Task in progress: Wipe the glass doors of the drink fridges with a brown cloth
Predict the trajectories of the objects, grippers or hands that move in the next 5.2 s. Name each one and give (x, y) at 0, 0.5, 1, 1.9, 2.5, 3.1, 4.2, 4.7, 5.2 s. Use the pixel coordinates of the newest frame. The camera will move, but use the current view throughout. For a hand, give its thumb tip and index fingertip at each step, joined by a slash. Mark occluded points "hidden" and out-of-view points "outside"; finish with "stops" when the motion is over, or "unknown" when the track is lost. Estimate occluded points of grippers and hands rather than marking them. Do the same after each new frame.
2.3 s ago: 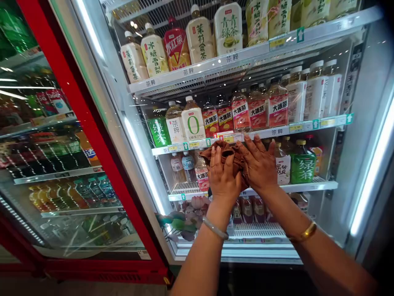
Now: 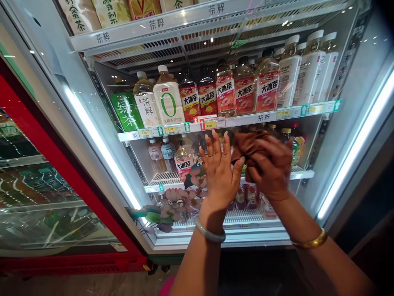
brown cloth: (255, 148) (255, 153) (267, 149) (250, 154) (268, 149) (273, 147) (296, 135) (308, 137) (313, 138)
left hand: (241, 159)/(226, 134) (243, 160)/(226, 134) (236, 158)/(232, 136) (232, 157)/(231, 136) (231, 158)/(231, 136) (233, 158)/(231, 136) (246, 160)/(238, 140) (264, 167)/(265, 146) (280, 172)/(285, 149)
right hand: (250, 161)/(248, 153) (251, 161)/(249, 155) (256, 164)/(254, 151) (246, 167)/(244, 155) (265, 159)/(271, 142) (270, 161)/(283, 141) (283, 153)/(293, 131) (293, 154)/(301, 133) (299, 155)/(309, 136)

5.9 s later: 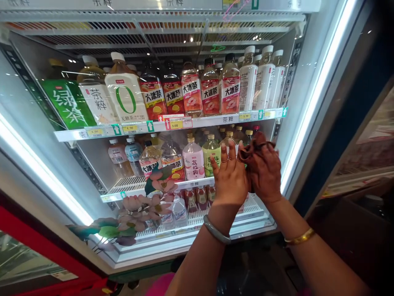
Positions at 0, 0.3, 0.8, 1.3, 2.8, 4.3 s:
brown cloth: (255, 150) (263, 138) (258, 143) (270, 145) (238, 165) (209, 165)
left hand: (241, 166)/(242, 145) (245, 167)/(246, 147) (246, 166)/(247, 147) (253, 178)/(258, 158) (216, 191)/(214, 174) (172, 186)/(166, 168)
right hand: (252, 164)/(255, 149) (258, 157)/(264, 139) (257, 161)/(261, 144) (267, 163)/(275, 147) (232, 184)/(233, 169) (203, 183)/(202, 166)

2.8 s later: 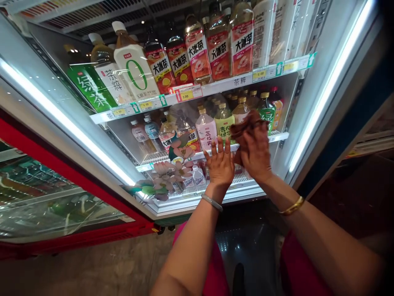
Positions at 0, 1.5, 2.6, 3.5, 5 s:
brown cloth: (249, 130) (220, 130) (170, 160) (153, 150) (118, 167)
left hand: (229, 156)/(226, 141) (188, 153)/(181, 138) (168, 167)/(165, 153) (155, 172)/(149, 156) (126, 179)/(108, 169)
right hand: (244, 149)/(245, 134) (215, 148)/(214, 132) (178, 169)/(165, 163) (165, 161)/(149, 155) (133, 176)/(117, 175)

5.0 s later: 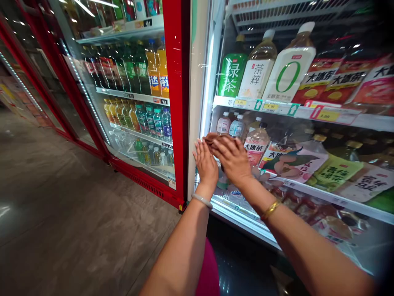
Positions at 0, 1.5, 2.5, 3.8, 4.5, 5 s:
brown cloth: (217, 143) (332, 181) (348, 192) outside (385, 203) outside
left hand: (210, 155)/(204, 140) (296, 202)/(310, 185) (315, 204)/(337, 186) (323, 213)/(352, 196) (319, 197)/(328, 177) (316, 194)/(329, 178)
right hand: (221, 157)/(213, 149) (319, 195)/(321, 182) (343, 212)/(341, 197) (386, 223)/outside (357, 222)/(366, 204) (362, 220)/(370, 203)

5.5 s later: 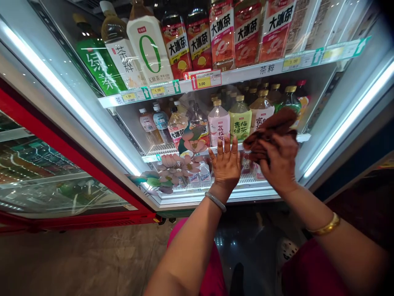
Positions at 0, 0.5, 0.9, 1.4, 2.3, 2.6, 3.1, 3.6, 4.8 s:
brown cloth: (271, 133) (287, 133) (310, 130) (319, 134) (285, 143) (273, 148) (280, 144) stops
left hand: (236, 156)/(234, 138) (244, 159)/(246, 142) (244, 159)/(248, 142) (245, 156)/(249, 142) (258, 155)/(260, 137) (255, 157)/(259, 138) (258, 160)/(263, 140) (256, 160)/(259, 140) (255, 161)/(259, 141)
right hand: (264, 156)/(261, 143) (271, 153)/(277, 139) (285, 149)/(293, 135) (294, 149)/(304, 136) (271, 153)/(290, 129) (261, 160)/(275, 139) (271, 156)/(275, 138) (275, 154)/(283, 135) (277, 157)/(275, 140)

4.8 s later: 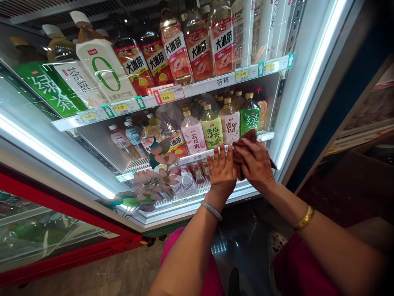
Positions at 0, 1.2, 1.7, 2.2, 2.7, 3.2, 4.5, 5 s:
brown cloth: (246, 148) (246, 143) (235, 141) (228, 140) (234, 131) (233, 139) hidden (225, 137)
left hand: (230, 165)/(229, 146) (220, 162)/(217, 144) (203, 161)/(198, 143) (199, 160)/(193, 144) (201, 161)/(194, 143) (202, 162)/(196, 144) (216, 160)/(218, 141) (220, 162)/(220, 147)
right hand: (247, 159)/(241, 144) (246, 150)/(246, 133) (235, 148)/(233, 133) (225, 147)/(222, 134) (229, 143)/(228, 128) (230, 147)/(226, 134) unknown

